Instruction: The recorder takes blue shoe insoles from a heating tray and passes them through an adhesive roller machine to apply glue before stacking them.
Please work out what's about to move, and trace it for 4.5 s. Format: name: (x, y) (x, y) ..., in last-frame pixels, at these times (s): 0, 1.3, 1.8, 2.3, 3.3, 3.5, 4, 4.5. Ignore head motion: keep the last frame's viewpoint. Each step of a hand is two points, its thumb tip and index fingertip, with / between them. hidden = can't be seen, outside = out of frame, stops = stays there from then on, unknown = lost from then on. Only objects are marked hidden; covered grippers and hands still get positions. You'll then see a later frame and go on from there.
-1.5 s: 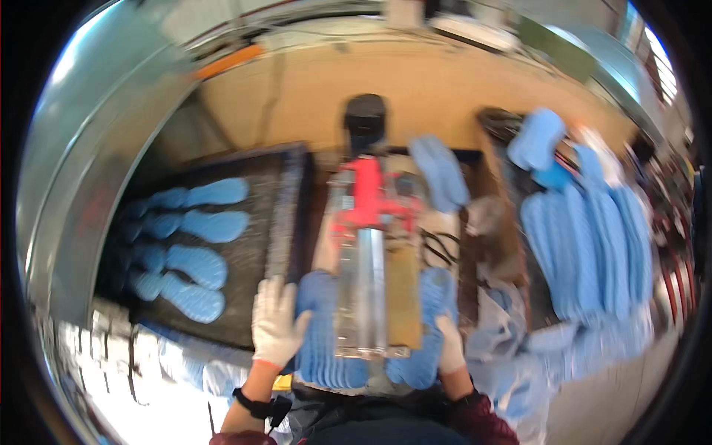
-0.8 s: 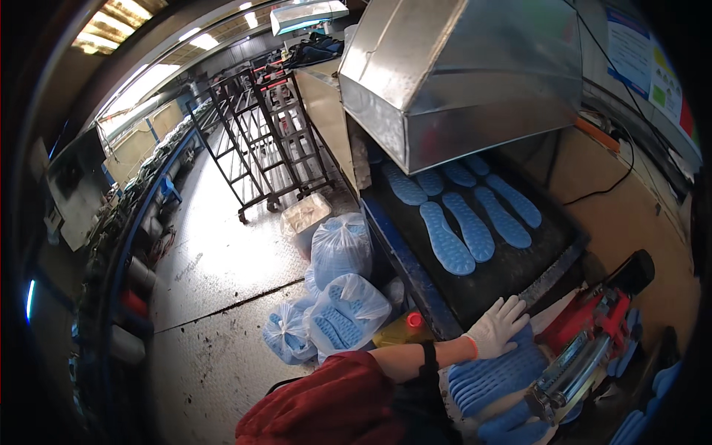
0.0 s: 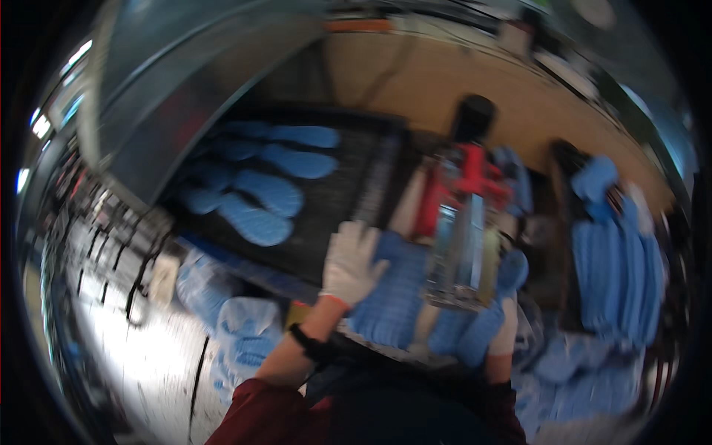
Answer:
blue shoe insole: (495, 309) (400, 308) (348, 243) (335, 240) stops
blue shoe insole: hidden hidden (451, 335) (483, 246) (356, 204) (360, 201) (351, 201) (351, 201)
blue shoe insole: hidden hidden hidden hidden hidden hidden (510, 254) (478, 254)
left hand: (385, 262)/(374, 230) (369, 279)/(399, 279) (340, 251)/(316, 223) (445, 239)/(445, 191) (333, 195)/(355, 189) (333, 191)/(356, 192) (356, 214)/(363, 185) (449, 243)/(449, 209)
right hand: (500, 301)/(498, 287) (421, 302)/(441, 285) (474, 302)/(480, 287) (516, 272)/(514, 250) (463, 305)/(470, 298) (467, 303)/(472, 295) (523, 280)/(524, 257) (531, 301)/(525, 295)

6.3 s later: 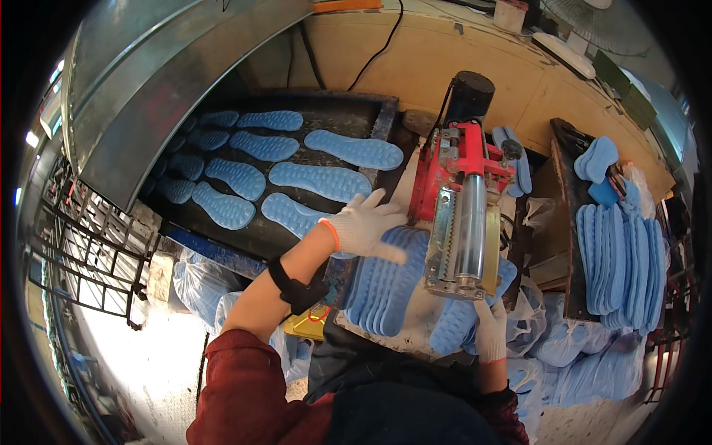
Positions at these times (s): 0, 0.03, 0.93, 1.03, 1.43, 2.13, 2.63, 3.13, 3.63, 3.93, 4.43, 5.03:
blue shoe insole: (484, 298) (484, 299) (489, 216) (481, 224) (433, 226) (351, 100) (335, 109) stops
left hand: (395, 256)/(399, 211) (405, 255)/(408, 210) (443, 189)/(451, 149) (450, 191)/(445, 152) (400, 215)/(415, 206) (323, 87)/(343, 86) (396, 140)/(392, 130) (296, 260)/(303, 250) (360, 262)/(360, 250) (359, 262)/(350, 256) (356, 257)/(347, 237) (383, 261)/(380, 250)
right hand: (480, 299)/(479, 286) (480, 299)/(479, 286) (516, 238)/(508, 215) (508, 247)/(510, 227) (463, 285)/(475, 267) (467, 291)/(473, 281) (470, 290)/(474, 281) (452, 383)/(434, 380) outside (487, 409)/(472, 402) (491, 288)/(491, 298) (469, 281)/(473, 282)

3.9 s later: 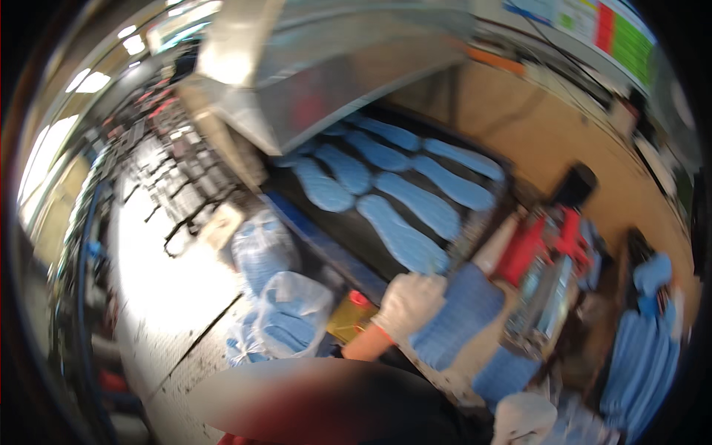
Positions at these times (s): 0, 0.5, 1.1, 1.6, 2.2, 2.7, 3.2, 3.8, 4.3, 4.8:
left hand: (441, 299)/(437, 290) (443, 293)/(444, 274) (461, 306)/(462, 295) (458, 310)/(474, 285) (456, 307)/(471, 282) (450, 314)/(449, 310) (451, 305)/(459, 290) stops
right hand: outside/(504, 443) (536, 362)/(533, 371) (516, 351)/(518, 354) (512, 351)/(513, 358) (512, 351)/(512, 356) (508, 352)/(509, 356) (498, 354)/(499, 360) stops

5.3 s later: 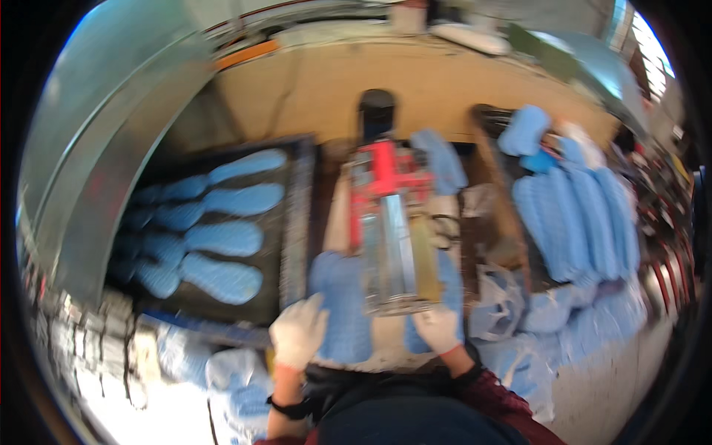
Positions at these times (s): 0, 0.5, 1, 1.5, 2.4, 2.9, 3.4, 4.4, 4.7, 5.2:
right hand: (415, 313)/(418, 315) (403, 307)/(410, 312) (402, 307)/(408, 312) (401, 307)/(406, 310) (400, 305)/(407, 311) (405, 308)/(412, 313) (409, 307)/(414, 311) unknown

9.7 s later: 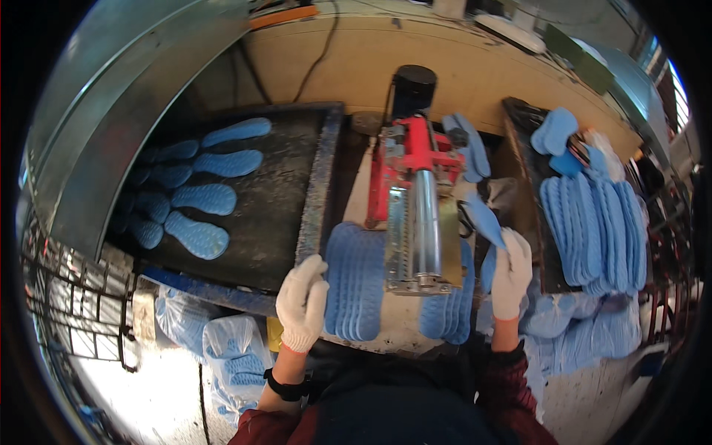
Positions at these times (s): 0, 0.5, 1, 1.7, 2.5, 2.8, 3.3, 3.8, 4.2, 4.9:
blue shoe insole: (485, 220) (433, 222) (364, 300) (262, 239) stops
blue shoe insole: hidden hidden hidden (456, 217) (364, 304) (299, 224) (288, 193) (281, 200) stops
blue shoe insole: hidden hidden hidden hidden hidden hidden hidden hidden (475, 228) (400, 226)
left hand: (324, 283)/(318, 258) (387, 220)/(382, 181) (325, 269)/(352, 260) (356, 231)/(346, 184) (326, 277)/(356, 267) (265, 212)/(288, 198) (260, 176)/(279, 172) (276, 254)/(283, 234) (281, 261)/(289, 237) (364, 234)/(369, 215)
right hand: (501, 250)/(502, 234) (479, 274)/(473, 271) (401, 286)/(404, 266) (481, 237)/(470, 218) outside (433, 418)/(380, 420) (372, 408)/(389, 377) (439, 288)/(448, 276) (488, 252)/(490, 233) (417, 288)/(416, 276)

